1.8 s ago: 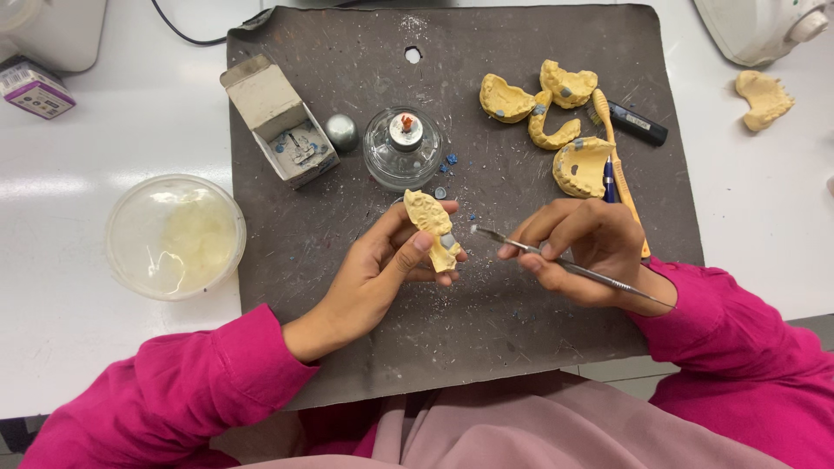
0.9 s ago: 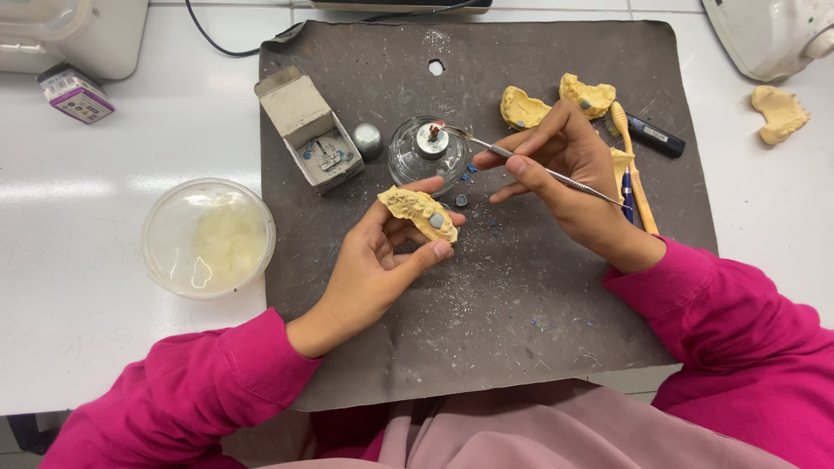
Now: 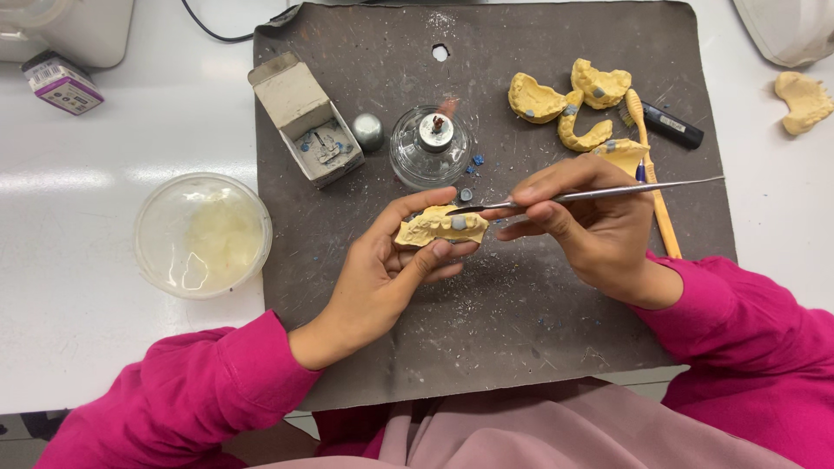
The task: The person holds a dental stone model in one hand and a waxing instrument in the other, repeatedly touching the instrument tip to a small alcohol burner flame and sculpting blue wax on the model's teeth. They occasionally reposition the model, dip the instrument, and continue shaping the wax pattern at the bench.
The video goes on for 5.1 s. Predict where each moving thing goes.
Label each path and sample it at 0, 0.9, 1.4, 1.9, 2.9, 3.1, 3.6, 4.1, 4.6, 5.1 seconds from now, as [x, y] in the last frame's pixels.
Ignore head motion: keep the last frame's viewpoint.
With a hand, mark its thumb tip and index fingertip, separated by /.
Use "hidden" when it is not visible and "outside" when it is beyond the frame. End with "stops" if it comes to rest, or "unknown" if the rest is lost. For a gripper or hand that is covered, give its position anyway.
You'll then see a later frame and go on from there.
yellow dental stone model with one blue wax tooth: [442, 227] [440, 229] [439, 229] [439, 229] [442, 226] [433, 216] [408, 196] [418, 204] stops
double-ended metal wax spatula: [586, 195] [606, 226] [603, 228] [603, 226] [544, 120] [536, 121] [541, 137] [519, 146] [516, 147] [528, 132]
left hand: [441, 245]/[449, 196] [442, 242]/[454, 199] [442, 242]/[452, 200] [442, 242]/[452, 201] [441, 239]/[453, 195] [434, 232]/[445, 187] [412, 212]/[413, 170] [423, 220]/[426, 179] stops
right hand: [543, 209]/[534, 194] [528, 224]/[555, 197] [523, 227]/[550, 200] [527, 224]/[558, 200] [546, 123]/[532, 112] [542, 126]/[517, 111] [541, 130]/[538, 127] [512, 141]/[517, 136] [509, 145]/[512, 140] [539, 120]/[541, 121]

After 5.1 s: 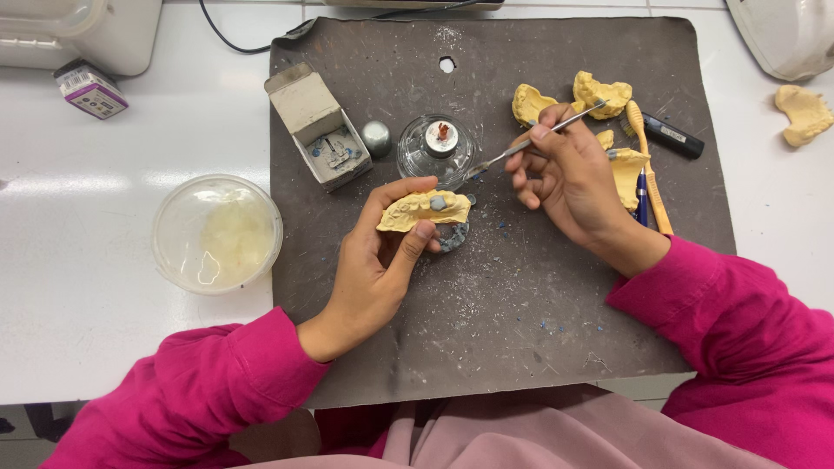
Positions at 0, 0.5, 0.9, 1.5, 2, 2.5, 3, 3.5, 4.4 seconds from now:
yellow dental stone model with one blue wax tooth: [424, 210] [432, 216] [434, 217] [417, 208] [421, 212] [422, 213] [435, 220] [438, 214] outside
double-ended metal wax spatula: [532, 141] [529, 130] [525, 127] [522, 158] [520, 157] [519, 155] [565, 151] [549, 157] [448, 228]
left hand: [430, 225]/[433, 185] [437, 233]/[441, 190] [439, 236]/[443, 192] [419, 223]/[422, 184] [425, 229]/[428, 190] [425, 229]/[428, 189] [438, 236]/[445, 194] [440, 231]/[446, 188] outside
right hand: [542, 129]/[544, 130] [542, 125]/[539, 129] [543, 123]/[529, 123] [536, 135]/[528, 148] [531, 132]/[524, 149] [534, 133]/[525, 149] [598, 127]/[571, 146] [579, 130]/[563, 156] [452, 223]/[458, 231]

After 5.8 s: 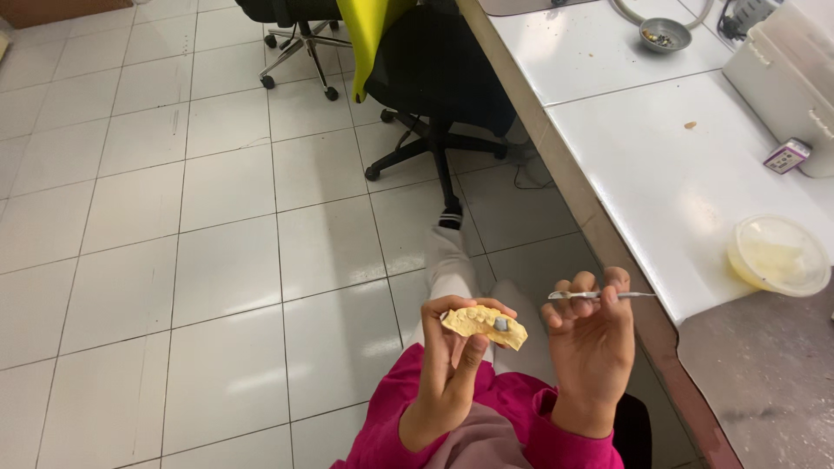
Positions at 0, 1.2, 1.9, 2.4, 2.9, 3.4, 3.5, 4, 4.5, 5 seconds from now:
yellow dental stone model with one blue wax tooth: [483, 326] [492, 306] [471, 291] [484, 292] [503, 293] [494, 212] [495, 177] [489, 45] outside outside
double-ended metal wax spatula: [599, 294] [591, 293] [680, 330] [658, 315] [614, 296] [614, 218] [611, 182] [639, 10] outside outside
left hand: [479, 332]/[470, 301] [490, 313]/[481, 285] [469, 300]/[459, 268] [483, 302]/[471, 270] [498, 302]/[493, 270] [493, 218]/[487, 193] [492, 177]/[486, 155] [478, 43]/[483, 32] outside outside
right hand: [611, 291]/[611, 293] [591, 290]/[596, 289] [689, 318]/[694, 324] [660, 309]/[660, 311] [626, 297]/[611, 295] [611, 206]/[617, 210] [603, 168]/[614, 174] [611, 3]/[634, 6] outside outside

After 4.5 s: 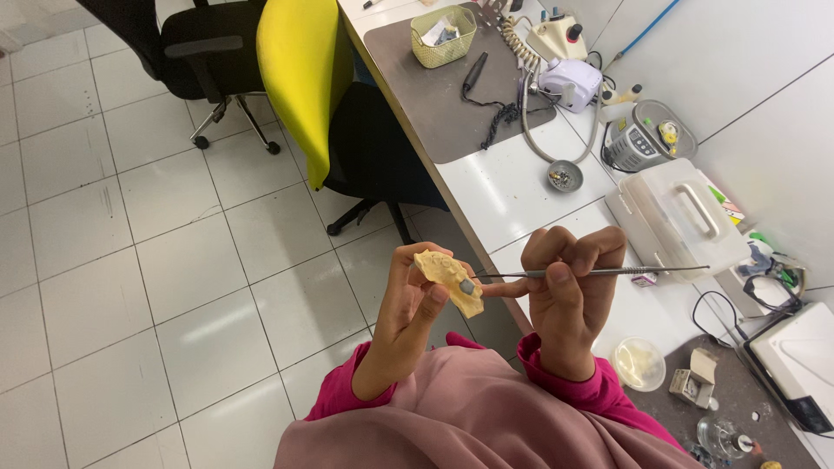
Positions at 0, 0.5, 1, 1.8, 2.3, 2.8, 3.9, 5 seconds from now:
yellow dental stone model with one blue wax tooth: [450, 281] [418, 262] [394, 222] [349, 141] [300, 76] [211, 25] outside outside
double-ended metal wax spatula: [593, 272] [558, 261] [520, 204] [335, 115] [263, 50] [179, 3] outside outside
left hand: [443, 287]/[444, 253] [410, 266]/[418, 234] [383, 223]/[391, 198] [336, 142]/[351, 125] [291, 73]/[302, 67] [196, 18]/[219, 24] outside outside
right hand: [554, 258]/[576, 254] [517, 249]/[543, 245] [484, 194]/[508, 193] [354, 115]/[367, 115] [317, 115]/[322, 101] [273, 27]/[269, 43] [368, 9]/outside [339, 9]/[336, 9]

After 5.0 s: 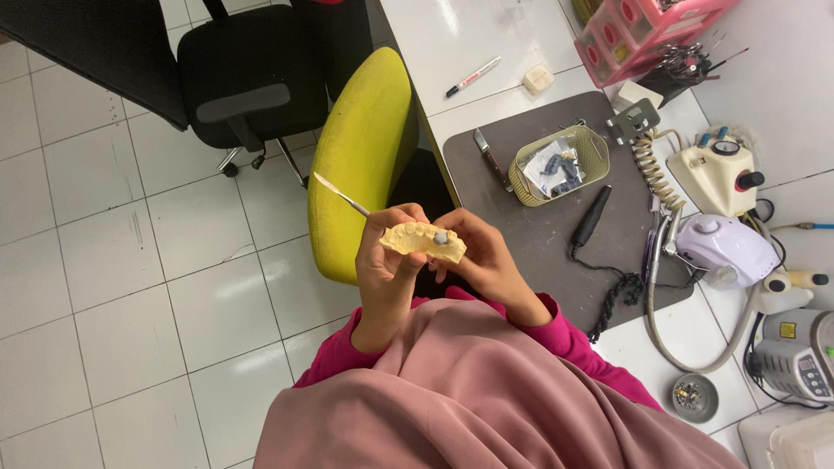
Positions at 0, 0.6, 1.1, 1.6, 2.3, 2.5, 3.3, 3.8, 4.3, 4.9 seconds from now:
yellow dental stone model with one blue wax tooth: [422, 241] [383, 250] [347, 227] [350, 197] [361, 214] [358, 227] [352, 223] [342, 227] [355, 212] [334, 229]
double-ended metal wax spatula: [377, 219] [344, 228] [310, 210] [312, 179] [325, 208] [324, 220] [322, 219] [314, 224] [326, 208] [308, 230]
thin metal dental probe: hidden [480, 32] [480, 56] [503, 74] [430, 30] [443, 16] hidden hidden [481, 93] [489, 106]
left hand: [415, 257]/[409, 223] [374, 269]/[371, 228] [345, 242]/[333, 206] [350, 212]/[336, 181] [357, 235]/[350, 199] [354, 245]/[348, 209] [347, 241]/[342, 205] [335, 246]/[333, 208] [347, 228]/[347, 194] [328, 248]/[325, 213]
right hand: [443, 250]/[435, 234] [444, 202]/[433, 204] [466, 31]/[486, 4] [498, 51]/[490, 41] outside/[416, 4] outside outside [443, 6]/outside [473, 86]/[467, 83] [482, 83]/[476, 83]

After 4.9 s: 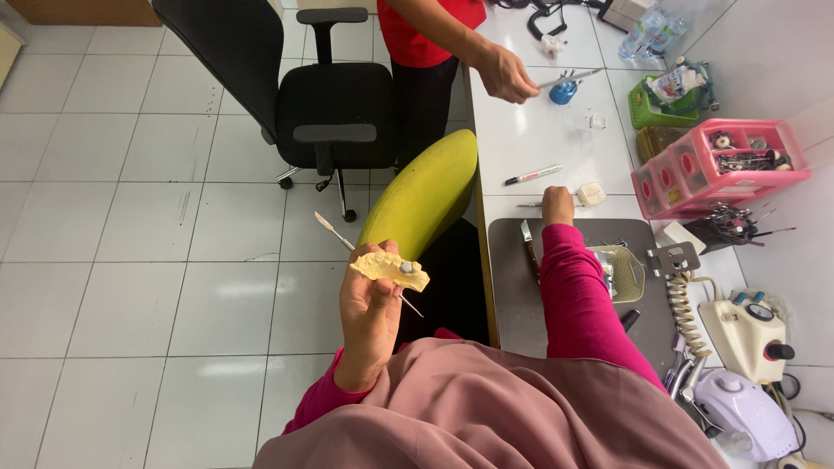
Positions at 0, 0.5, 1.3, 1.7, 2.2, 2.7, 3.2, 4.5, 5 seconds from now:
yellow dental stone model with one blue wax tooth: [390, 270] [358, 277] outside outside outside outside outside outside outside
double-ended metal wax spatula: [367, 263] [337, 269] [247, 436] outside outside outside outside outside outside
silver-handled scalpel: [571, 78] [580, 145] [586, 449] outside hidden hidden outside hidden hidden
left hand: [382, 285]/[385, 252] [347, 293]/[355, 258] outside/[288, 445] outside outside outside outside outside outside
right hand: [544, 184]/[539, 182] [581, 98]/[568, 90] [518, 464]/[515, 437] outside unknown

